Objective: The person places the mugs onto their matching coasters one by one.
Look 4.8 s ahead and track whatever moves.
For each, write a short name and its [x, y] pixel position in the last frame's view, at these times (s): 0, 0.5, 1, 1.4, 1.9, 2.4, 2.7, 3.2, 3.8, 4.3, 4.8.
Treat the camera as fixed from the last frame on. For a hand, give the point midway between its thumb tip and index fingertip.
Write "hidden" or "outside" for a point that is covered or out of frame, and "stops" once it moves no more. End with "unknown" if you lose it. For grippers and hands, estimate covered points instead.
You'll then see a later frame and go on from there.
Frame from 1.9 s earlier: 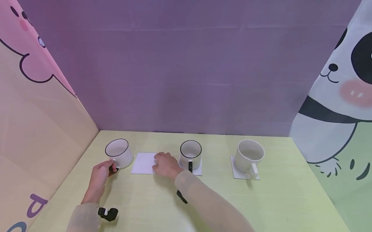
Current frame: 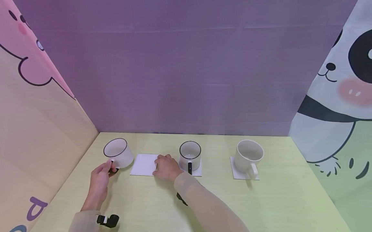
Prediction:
wide white mug with black rim and handle: [119, 153] [118, 149] [122, 151] [125, 152] [129, 153] [131, 152] [133, 153] [135, 154] [138, 155] [140, 156] [141, 156]
left hand: [111, 162] [111, 159] [115, 160] [117, 162] [121, 162] [122, 162] [124, 162] [126, 163] [130, 163] [132, 164] [133, 165]

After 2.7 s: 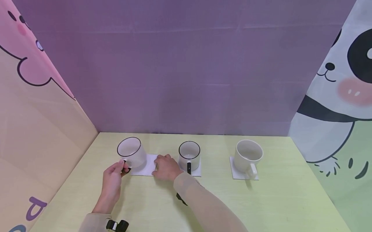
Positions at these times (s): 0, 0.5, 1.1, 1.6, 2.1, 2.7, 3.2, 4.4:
wide white mug with black rim and handle: [132, 153] [134, 154] [137, 155] [139, 156] stops
left hand: [123, 162] [126, 163] [129, 163] [131, 164] [132, 165] [132, 165] [132, 164] [129, 163]
right hand: [151, 167] [151, 167] [151, 167] [150, 166] [151, 166] [152, 172] [149, 172] [165, 183]

